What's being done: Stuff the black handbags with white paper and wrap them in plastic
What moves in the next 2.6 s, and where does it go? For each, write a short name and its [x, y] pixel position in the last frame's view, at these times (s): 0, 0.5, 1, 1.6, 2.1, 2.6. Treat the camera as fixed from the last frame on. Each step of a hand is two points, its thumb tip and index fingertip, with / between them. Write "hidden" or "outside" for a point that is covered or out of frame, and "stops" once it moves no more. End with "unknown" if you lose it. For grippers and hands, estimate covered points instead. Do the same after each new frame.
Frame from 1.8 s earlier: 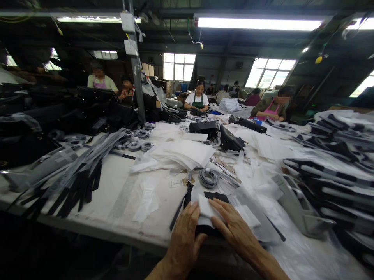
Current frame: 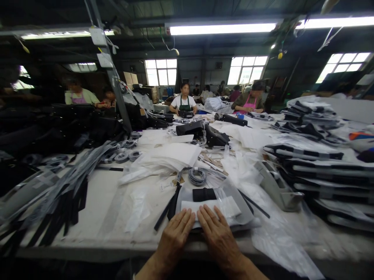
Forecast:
black handbag wrapped with white padding and plastic: [210, 207] [211, 206] [211, 198] [208, 198] [208, 203] [207, 200]
left hand: [183, 228]/[194, 215] [187, 225]/[195, 214] [182, 210]/[193, 200] [181, 213]/[190, 204] [184, 216]/[193, 209] [184, 217]/[192, 208]
right hand: [207, 226]/[196, 214] [195, 240]/[195, 212] [196, 209]/[193, 204] [190, 226]/[191, 201] [198, 213]/[192, 207] [197, 213]/[192, 206]

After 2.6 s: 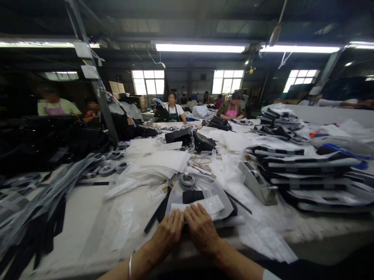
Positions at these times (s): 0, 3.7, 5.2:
black handbag wrapped with white padding and plastic: [198, 204] hidden [151, 146]
right hand: [189, 217]/[183, 212] [234, 145]/[233, 144] [187, 227]/[187, 230]

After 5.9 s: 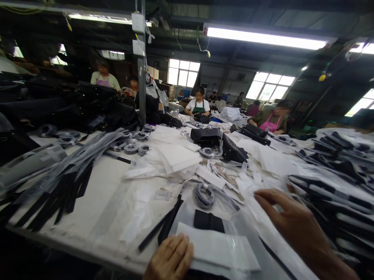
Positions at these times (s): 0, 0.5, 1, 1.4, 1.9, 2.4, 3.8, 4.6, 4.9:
black handbag wrapped with white padding and plastic: [213, 243] [207, 233] [201, 232] [200, 233] [205, 232] [203, 232] [220, 228] [225, 227] [226, 227]
left hand: [181, 259]/[194, 245] [185, 255]/[194, 244] [187, 249]/[193, 244] [189, 247]/[193, 242] [187, 249]/[193, 243] [187, 249]/[193, 243] [187, 245]/[193, 230] [192, 243]/[204, 236] [199, 246]/[206, 236]
right hand: [256, 198]/[253, 197] [202, 202]/[200, 200] [192, 202]/[188, 204] [185, 204]/[183, 206] [179, 195]/[178, 201] [191, 197]/[185, 193] [197, 238]/[188, 235] outside [218, 269]/[205, 270]

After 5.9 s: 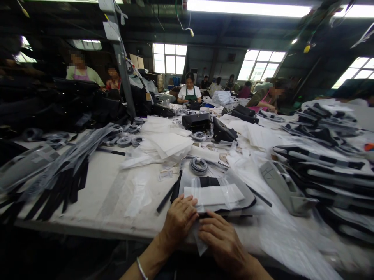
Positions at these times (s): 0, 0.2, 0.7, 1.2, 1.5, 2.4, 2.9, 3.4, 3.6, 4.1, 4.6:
left hand: [196, 213]/[198, 214] [195, 211]/[199, 213] [194, 212]/[197, 209] [189, 199]/[194, 201] [199, 209]/[203, 203] unknown
right hand: [206, 237]/[198, 239] [207, 244]/[199, 250] [197, 201]/[201, 206] [195, 200]/[199, 200] [197, 199]/[199, 201] [318, 184]/[316, 191] [296, 182]/[302, 188] [321, 217]/[334, 231] [270, 197]/[273, 203] [201, 206]/[200, 203] [197, 206]/[197, 196]

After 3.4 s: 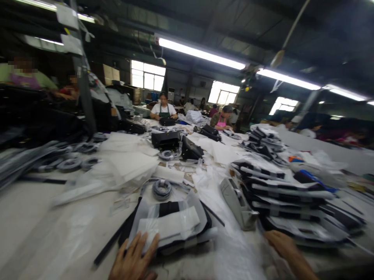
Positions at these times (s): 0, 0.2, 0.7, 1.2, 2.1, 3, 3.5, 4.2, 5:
black handbag wrapped with white padding and plastic: [257, 169] [257, 169] [257, 169] [257, 169] [257, 169] [257, 169] [257, 169] [258, 177] [258, 175]
left hand: [143, 264]/[161, 238] [154, 275]/[161, 234] outside/[163, 233] outside/[163, 236] [151, 267]/[159, 237] unknown
right hand: [261, 227]/[270, 240] [220, 217]/[224, 223] [156, 242]/[155, 237] [152, 242]/[153, 228] [153, 237]/[154, 216] [187, 202]/[189, 196] [221, 177]/[218, 176] [259, 168]/[254, 161] [255, 167]/[258, 167]

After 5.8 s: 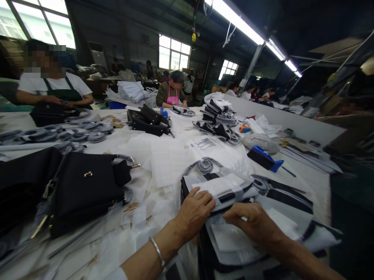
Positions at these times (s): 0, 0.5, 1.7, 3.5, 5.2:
black handbag wrapped with white padding and plastic: [219, 191] [219, 192] [213, 191] [202, 188] hidden
bunch of white paper sheets: [167, 162] [167, 162] [167, 162] [184, 140] hidden
left hand: [213, 212]/[217, 203] [212, 214]/[214, 212] [207, 213]/[210, 213] [156, 164]/[158, 167] unknown
right hand: [225, 218]/[224, 225] [215, 197]/[210, 194] [202, 184]/[201, 181] [186, 147]/[185, 142] outside

